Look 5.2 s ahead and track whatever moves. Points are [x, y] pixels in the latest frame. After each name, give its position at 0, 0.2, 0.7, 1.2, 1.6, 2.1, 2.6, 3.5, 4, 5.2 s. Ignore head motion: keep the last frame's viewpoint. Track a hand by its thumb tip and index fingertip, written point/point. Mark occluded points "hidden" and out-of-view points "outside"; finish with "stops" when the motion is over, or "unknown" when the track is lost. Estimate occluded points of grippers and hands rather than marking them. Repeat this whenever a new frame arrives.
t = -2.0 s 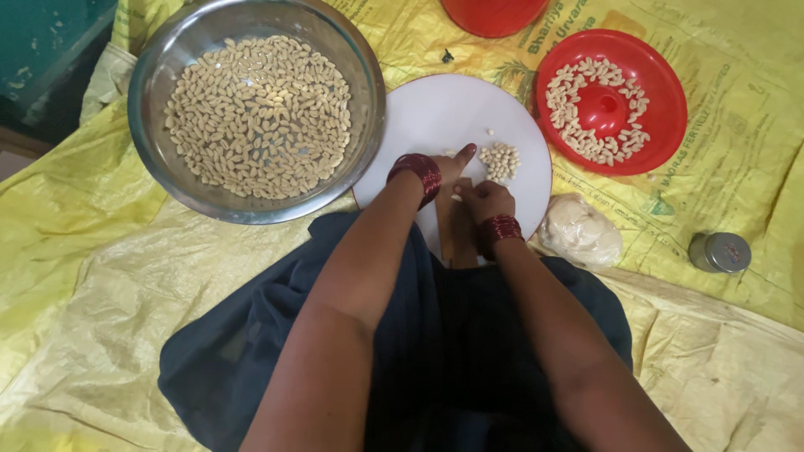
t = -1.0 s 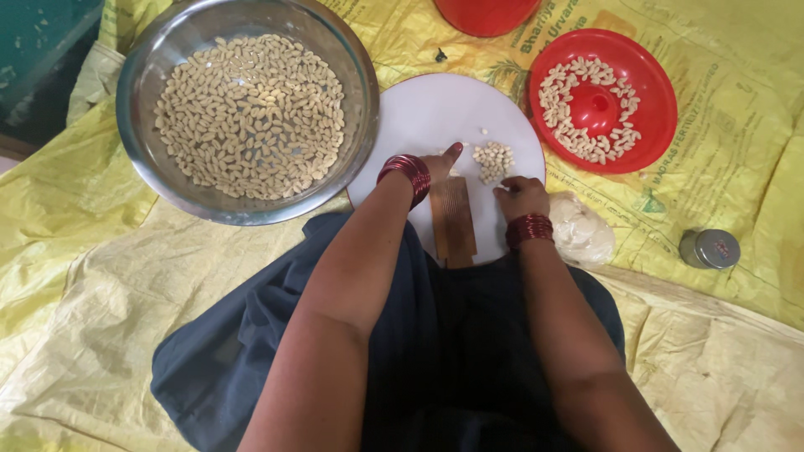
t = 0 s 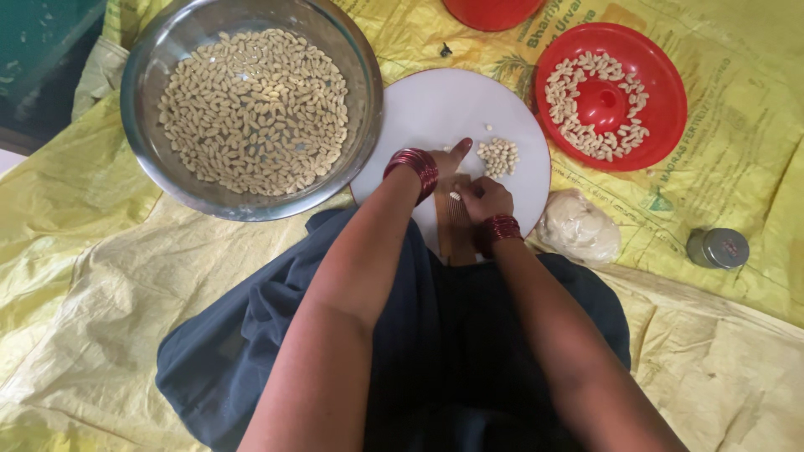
small dough piece: hidden hidden hidden [502, 181] [482, 185] [452, 208] [455, 193] hidden hidden hidden
small dough piece: hidden hidden hidden hidden hidden hidden hidden [511, 182] hidden [456, 195]
left hand: [468, 143]/[442, 164] [467, 141]/[445, 161] [464, 144]/[443, 161] [464, 144]/[444, 162] [464, 144]/[442, 162] [464, 143]/[437, 174] [465, 151]/[434, 168] [464, 147]/[438, 170] [463, 145]/[439, 169] [476, 148]/[434, 178]
right hand: [458, 187]/[473, 191] [467, 196]/[466, 193] [514, 182]/[519, 165] [504, 183]/[508, 178] [481, 192]/[483, 181] [453, 211]/[466, 205] [468, 187]/[469, 194] [506, 184]/[512, 175] [494, 181]/[501, 181] [461, 186]/[476, 192]

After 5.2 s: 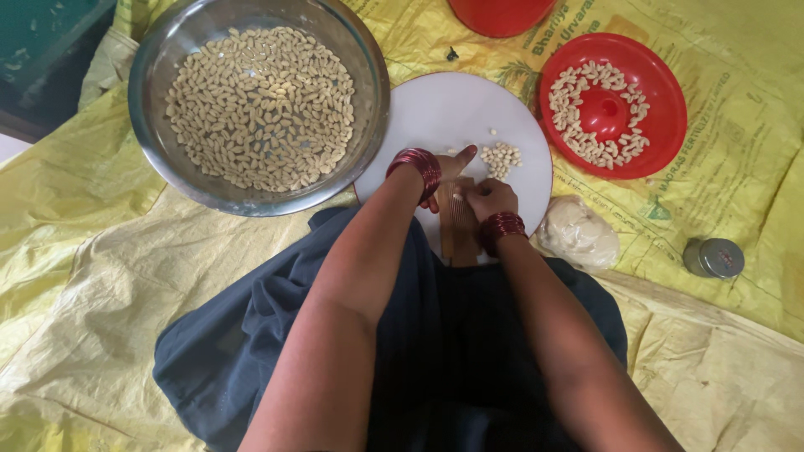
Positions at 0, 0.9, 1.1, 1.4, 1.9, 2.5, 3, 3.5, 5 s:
left hand: [479, 150]/[436, 179] [457, 144]/[441, 155] [464, 139]/[455, 156] [440, 124]/[438, 144] [434, 132]/[416, 155] [442, 182]/[421, 182] [436, 198]/[429, 183] [438, 189]/[440, 173] [488, 146]/[501, 133]
right hand: [462, 188]/[477, 195] [472, 198]/[469, 178] [469, 194]/[465, 175] [490, 189]/[479, 177] [486, 181]/[481, 178] [457, 167]/[459, 169] [461, 207]/[459, 197] [452, 200]/[470, 193] [507, 169]/[502, 156]

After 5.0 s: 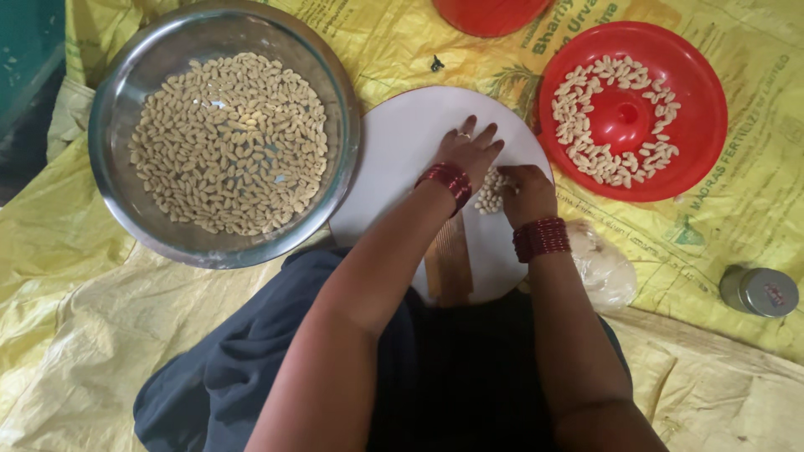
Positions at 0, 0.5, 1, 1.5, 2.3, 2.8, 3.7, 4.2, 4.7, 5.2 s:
ridged wooden board: [447, 256] [447, 256] [450, 253] [458, 244] [438, 250] stops
small dough piece: hidden hidden hidden hidden [452, 246] [441, 205] hidden hidden hidden hidden
small dough piece: hidden hidden hidden hidden hidden hidden hidden hidden [449, 241] [442, 226]
left hand: [484, 160]/[501, 142] [477, 156]/[483, 154] [452, 211]/[451, 208] [446, 209]/[445, 205] [445, 223]/[424, 198] [443, 210]/[424, 197] [428, 208]/[426, 202] [435, 203]/[434, 197] [436, 220]/[422, 189] [428, 192]/[427, 185]
right hand: [507, 186]/[502, 171] [502, 186]/[505, 176] [512, 191]/[518, 187] [505, 200]/[512, 199] [452, 250]/[468, 233] [481, 225]/[487, 223] [484, 216]/[488, 210] [449, 230]/[447, 221] [448, 241]/[472, 223] [450, 246]/[473, 229]

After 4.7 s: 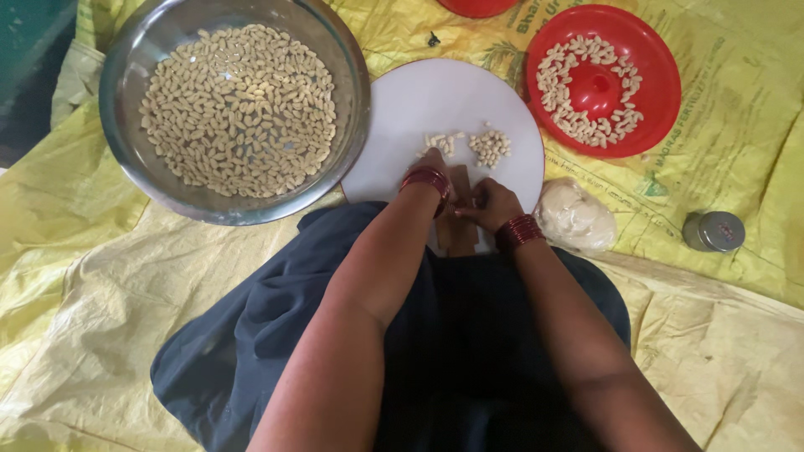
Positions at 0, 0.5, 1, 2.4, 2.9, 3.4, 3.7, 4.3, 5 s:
small dough piece: [457, 213] [449, 200] [454, 188] hidden hidden hidden hidden hidden hidden
left hand: [448, 192]/[432, 166] [437, 169]/[434, 163] [440, 174]/[432, 164] [437, 177]/[431, 163] [437, 170]/[434, 160] [444, 181]/[432, 166] [440, 174]/[433, 170] [437, 173]/[430, 169] [445, 189]/[428, 167]
right hand: [457, 213]/[477, 197] [459, 218]/[478, 203] [486, 199]/[487, 196] [462, 212]/[476, 194] [466, 217]/[472, 195] [479, 180]/[479, 160] [482, 182]/[487, 165] [472, 186]/[475, 182] [459, 219]/[471, 197]

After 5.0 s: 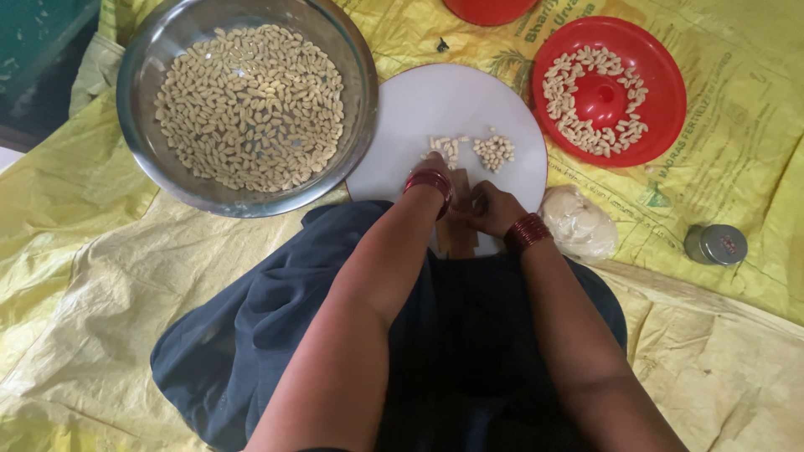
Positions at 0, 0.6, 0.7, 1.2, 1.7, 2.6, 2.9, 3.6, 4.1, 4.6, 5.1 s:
small dough piece: hidden hidden hidden hidden [496, 183] [455, 202] [454, 199] hidden hidden hidden hidden
small dough piece: hidden hidden hidden hidden hidden hidden hidden [492, 190] [455, 197] [454, 204] [448, 183]
left hand: [449, 191]/[433, 169] [445, 173]/[441, 171] [450, 172]/[439, 170] [432, 193]/[429, 184] [439, 179]/[434, 175] [445, 182]/[434, 167] [442, 173]/[438, 167] [449, 170]/[439, 170] [427, 195]/[427, 188] [438, 174]/[435, 168] [446, 168]/[436, 171]
right hand: [462, 221]/[475, 200] [467, 225]/[475, 204] [471, 215]/[479, 199] [492, 187]/[500, 172] [493, 187]/[499, 178] [475, 196]/[479, 183] [487, 188]/[494, 181] [488, 191]/[494, 186] [463, 198]/[465, 181] [483, 187]/[488, 180] [486, 189]/[488, 169]

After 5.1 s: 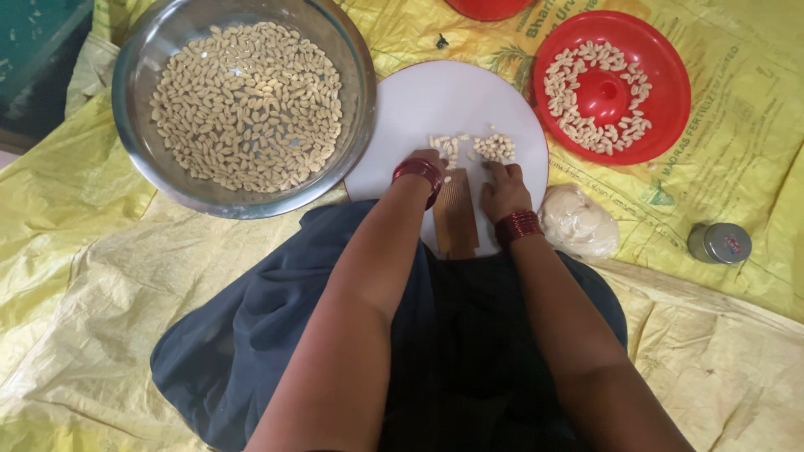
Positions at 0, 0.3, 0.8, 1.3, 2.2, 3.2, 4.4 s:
left hand: [445, 164]/[435, 166] [444, 170]/[435, 169] [429, 184]/[429, 177] [442, 171]/[434, 162] [447, 163]/[436, 166] [452, 179]/[435, 169] [430, 179]/[428, 176]
right hand: [486, 185]/[487, 165] [487, 186]/[492, 171] [466, 192]/[466, 184] [489, 186]/[489, 173] [484, 183]/[487, 176] [500, 181]/[506, 161] [496, 180]/[502, 174]

